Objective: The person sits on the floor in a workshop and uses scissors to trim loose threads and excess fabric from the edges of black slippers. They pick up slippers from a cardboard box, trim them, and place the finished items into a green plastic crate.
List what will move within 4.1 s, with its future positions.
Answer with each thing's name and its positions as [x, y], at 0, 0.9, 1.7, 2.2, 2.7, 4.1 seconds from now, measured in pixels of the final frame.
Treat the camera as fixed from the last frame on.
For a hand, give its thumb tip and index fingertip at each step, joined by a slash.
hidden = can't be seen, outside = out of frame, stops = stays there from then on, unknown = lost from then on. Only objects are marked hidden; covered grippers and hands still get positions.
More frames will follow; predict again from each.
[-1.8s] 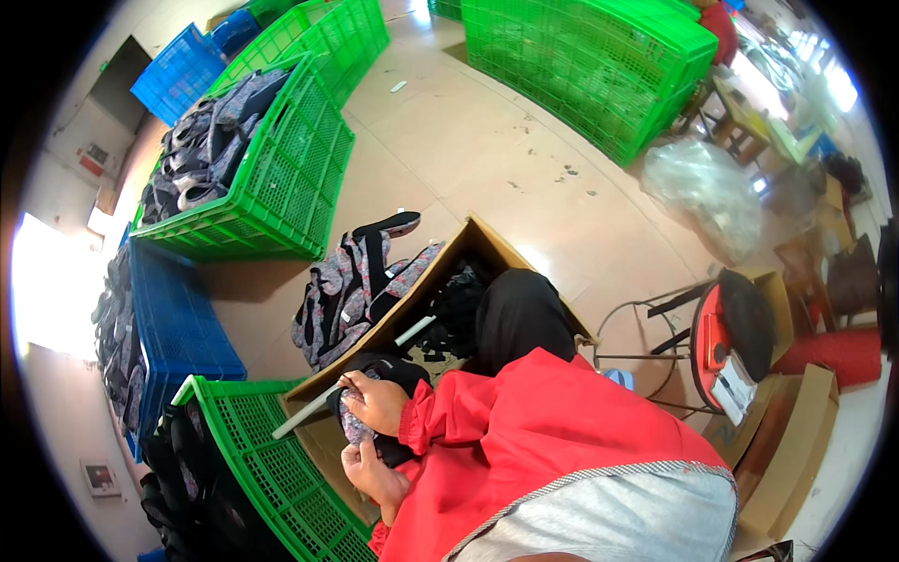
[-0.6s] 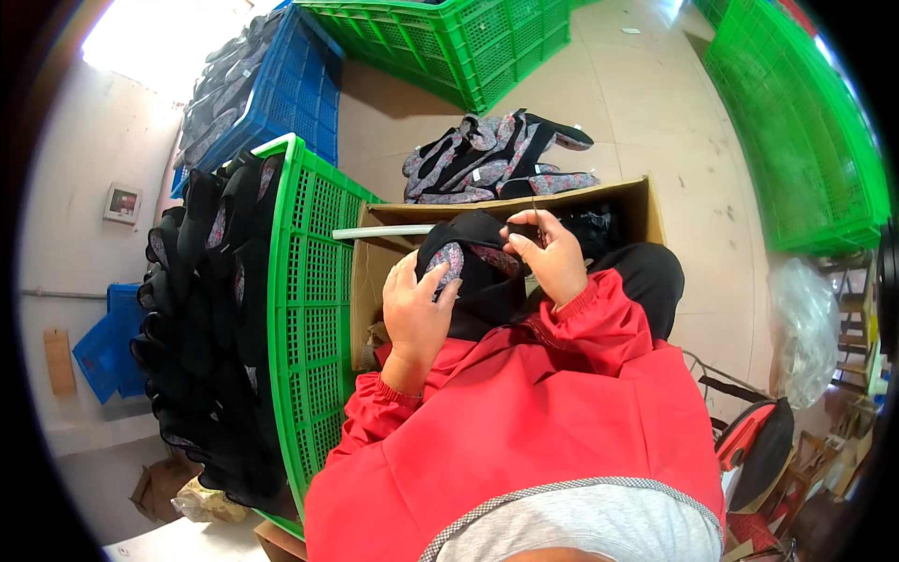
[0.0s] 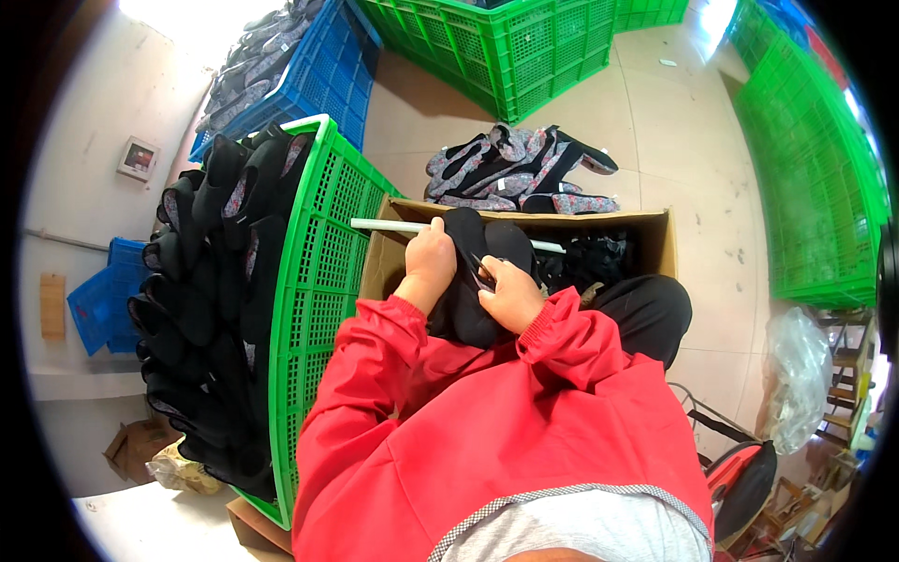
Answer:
black slipper with floral lining: [469, 278] [469, 287] [538, 284] [114, 331] hidden hidden
black slipper with floral lining: hidden hidden hidden hidden [157, 344] [453, 362]
small thread scissors: [482, 275] [539, 279] [602, 225] [574, 251] [563, 248] [534, 309]
left hand: [446, 247]/[442, 243] [420, 263]/[421, 241] [498, 338]/[496, 288] [152, 366]/[137, 370] [153, 341]/[144, 336] [478, 314]/[482, 301]
right hand: [485, 290]/[485, 276] [533, 296]/[539, 282] [578, 238]/[584, 214] [550, 257]/[548, 243] [543, 257]/[542, 248] [511, 330]/[507, 306]

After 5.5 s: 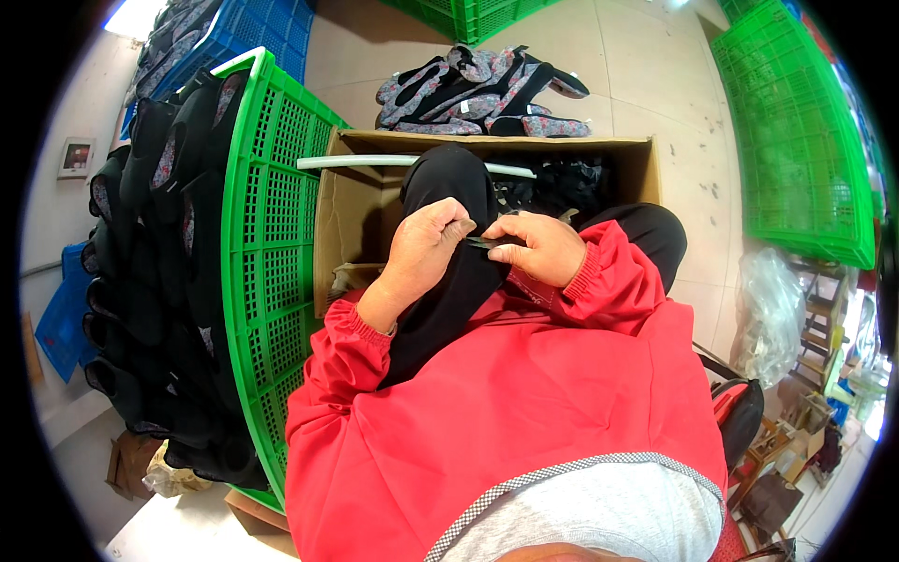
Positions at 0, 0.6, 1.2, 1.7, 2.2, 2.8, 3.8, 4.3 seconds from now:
black slipper with floral lining: [442, 306] [442, 300] [443, 292] [61, 235] hidden hidden hidden hidden
black slipper with floral lining and white tag: hidden hidden hidden hidden hidden hidden [459, 87] [453, 277]
small thread scissors: [487, 243] [517, 238] [549, 222] [569, 212] [550, 220] [538, 231] [540, 229] [513, 238]
left hand: [466, 222]/[461, 228] [392, 195]/[389, 198] [384, 328]/[395, 294] [116, 317]/[88, 317] [141, 342]/[133, 340] [427, 99]/[434, 76] [434, 2]/outside [492, 180]/[498, 174]
right hand: [494, 255]/[491, 241] [504, 256]/[501, 234] [530, 241]/[519, 222] [552, 210]/[545, 202] [535, 225]/[533, 218] [519, 235]/[518, 225] [522, 233]/[520, 224] [484, 243]/[503, 214]

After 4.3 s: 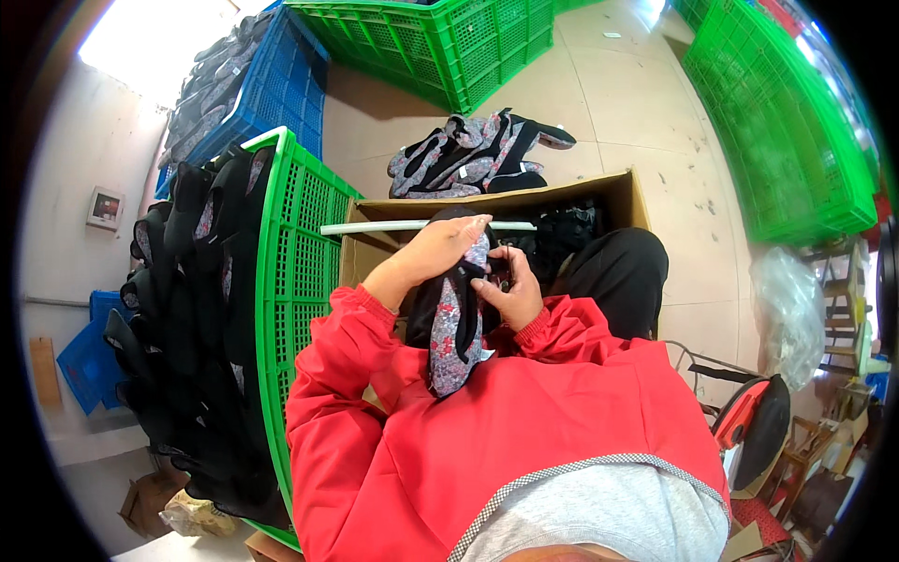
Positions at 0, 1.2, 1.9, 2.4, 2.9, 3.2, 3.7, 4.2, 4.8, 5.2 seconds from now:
black slipper with floral lining and white tag: [457, 316] [461, 298] stops
small thread scissors: [503, 275] [506, 250] [497, 227] [500, 224] [499, 223] [502, 221] [539, 239] [507, 258] stops
left hand: [476, 226]/[485, 222] [484, 210]/[478, 223] [497, 209]/[493, 219] [498, 208]/[495, 218] [499, 209]/[496, 218] [498, 199]/[496, 210] [383, 228]/[377, 232] [471, 246]/[476, 228] [476, 243]/[477, 233] [466, 241]/[464, 234]
right hand: [478, 282]/[493, 256] [505, 239]/[504, 247] [496, 234]/[506, 240] [498, 231]/[507, 238] [498, 229]/[507, 236] [505, 225]/[510, 234] [543, 236]/[539, 242] [510, 258]/[507, 256] [502, 255]/[503, 255] [511, 250]/[506, 250]

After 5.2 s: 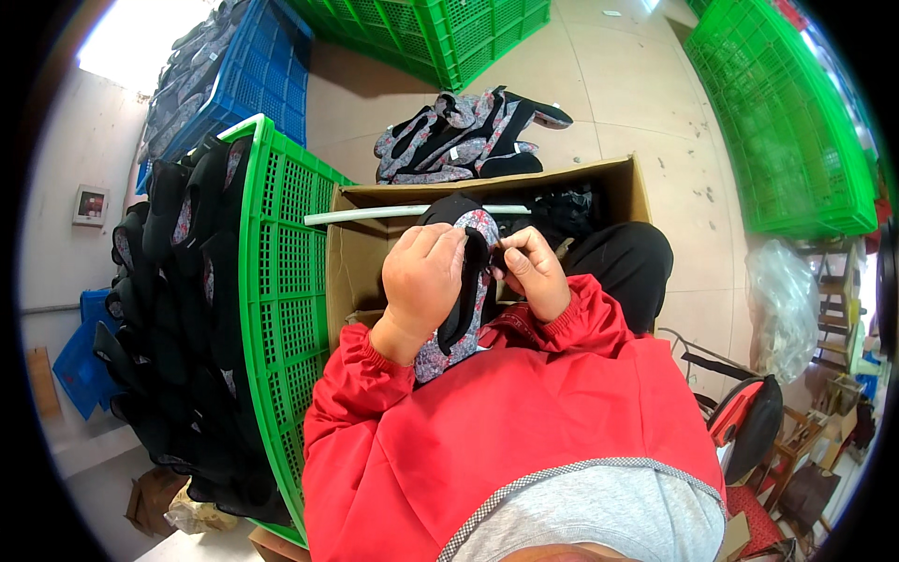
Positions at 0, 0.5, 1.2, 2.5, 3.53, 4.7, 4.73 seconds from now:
black slipper with floral lining and white tag: [461, 302] [461, 301] [461, 297] [471, 294] [471, 321] [462, 294] [462, 295]
small thread scissors: [501, 253] [489, 253] [473, 255] [493, 215] [499, 249] [505, 282] [505, 283]
left hand: [461, 242]/[459, 235] [454, 260]/[451, 255] [457, 261]/[454, 255] [466, 235]/[464, 206] [457, 271]/[485, 277] [420, 243]/[430, 230] [422, 243]/[431, 230]
right hand: [510, 250]/[503, 248] [495, 259]/[495, 260] [467, 263]/[480, 250] [492, 238]/[496, 205] [483, 274]/[475, 266] [480, 300]/[487, 283] [481, 299]/[488, 283]

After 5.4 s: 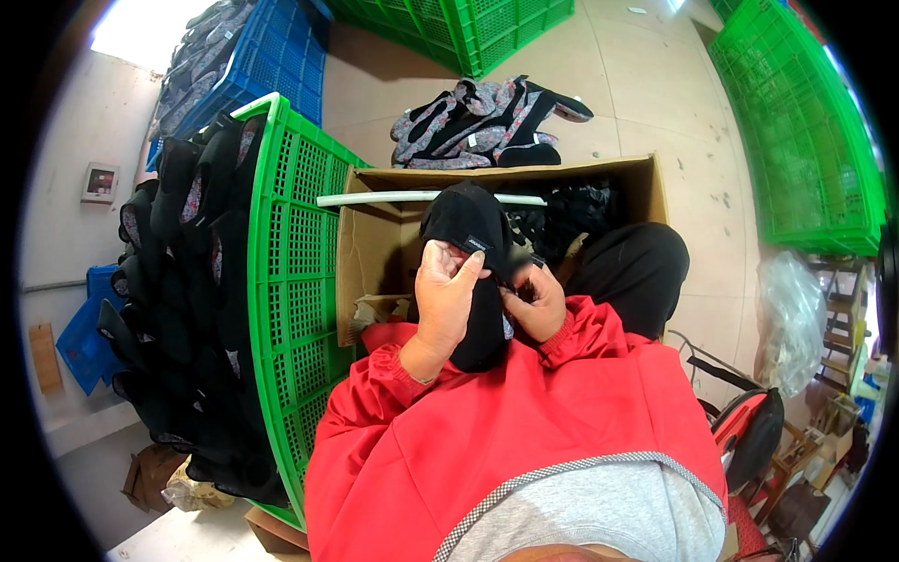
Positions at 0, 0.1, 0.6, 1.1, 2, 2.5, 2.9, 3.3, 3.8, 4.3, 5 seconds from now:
black slipper with floral lining and white tag: [479, 288] [481, 289] [481, 287] [480, 287] [479, 286] [475, 287] [474, 292] [479, 291] [479, 292] [481, 292] [469, 269]
small thread scissors: [517, 287] [516, 287] [518, 268] [504, 264] [525, 234] [570, 215] [503, 242] [495, 237] [488, 240] [482, 237] [509, 228]
left hand: [479, 254]/[469, 242] [479, 253]/[468, 246] [478, 254]/[465, 240] [479, 256]/[464, 245] [485, 256]/[470, 242] [480, 261]/[470, 244] [463, 239]/[462, 240] [468, 246]/[470, 241] [467, 245]/[472, 244] [473, 243]/[475, 243] [496, 286]/[492, 281]
right hand: [503, 293]/[517, 289] [502, 295]/[517, 289] [515, 271]/[515, 256] [503, 275]/[505, 262] [497, 241]/[501, 240] [545, 222]/[547, 207] [495, 250]/[497, 218] [496, 254]/[501, 231] [494, 252]/[493, 233] [488, 245]/[491, 230] [480, 246]/[487, 204]

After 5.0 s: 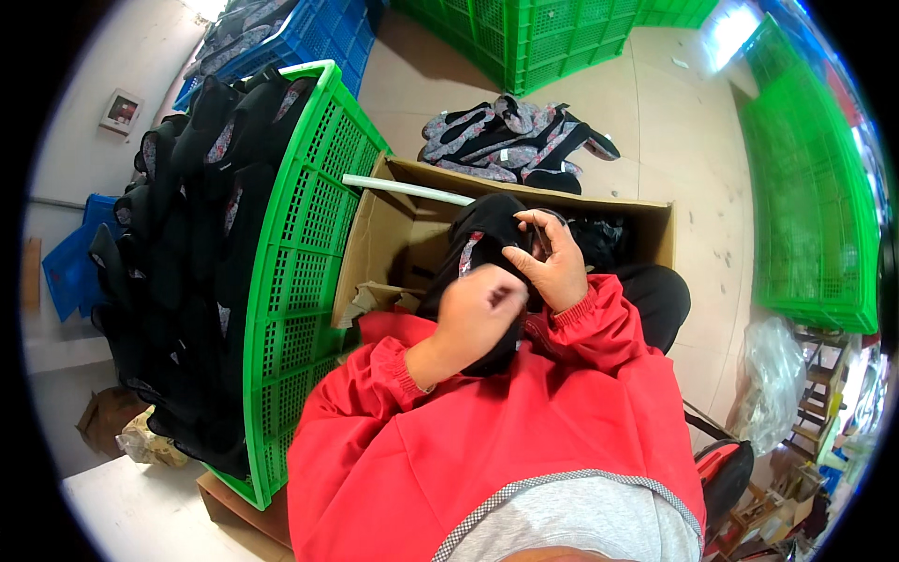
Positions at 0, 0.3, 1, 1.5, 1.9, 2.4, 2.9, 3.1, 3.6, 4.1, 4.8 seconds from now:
black slipper with floral lining and white tag: [492, 274] [487, 289] [492, 290] [492, 292] [492, 300] [436, 255] [471, 264] [471, 263] [472, 264] [471, 264] [463, 266]
small thread scissors: [538, 243] [535, 243] [538, 235] [542, 238] [560, 272] [535, 302] [563, 286] [570, 281] [564, 265] [575, 262] [550, 287]
left hand: [514, 295]/[513, 289] [473, 248]/[465, 220] [482, 232]/[480, 224] [485, 251]/[486, 234] [468, 266]/[471, 261] [393, 221]/[400, 210] [484, 262]/[486, 249] [477, 267]/[476, 248] [480, 269]/[481, 253] [479, 268]/[478, 250] [534, 286]/[535, 264]
right hand: [507, 254]/[522, 216] [510, 254]/[517, 218] [514, 243]/[516, 208] [518, 239]/[517, 213] [546, 273]/[547, 262] [522, 333]/[521, 289] [531, 291]/[528, 265] [540, 276]/[537, 264] [544, 255]/[545, 260] [562, 261]/[561, 247] [530, 295]/[537, 276]

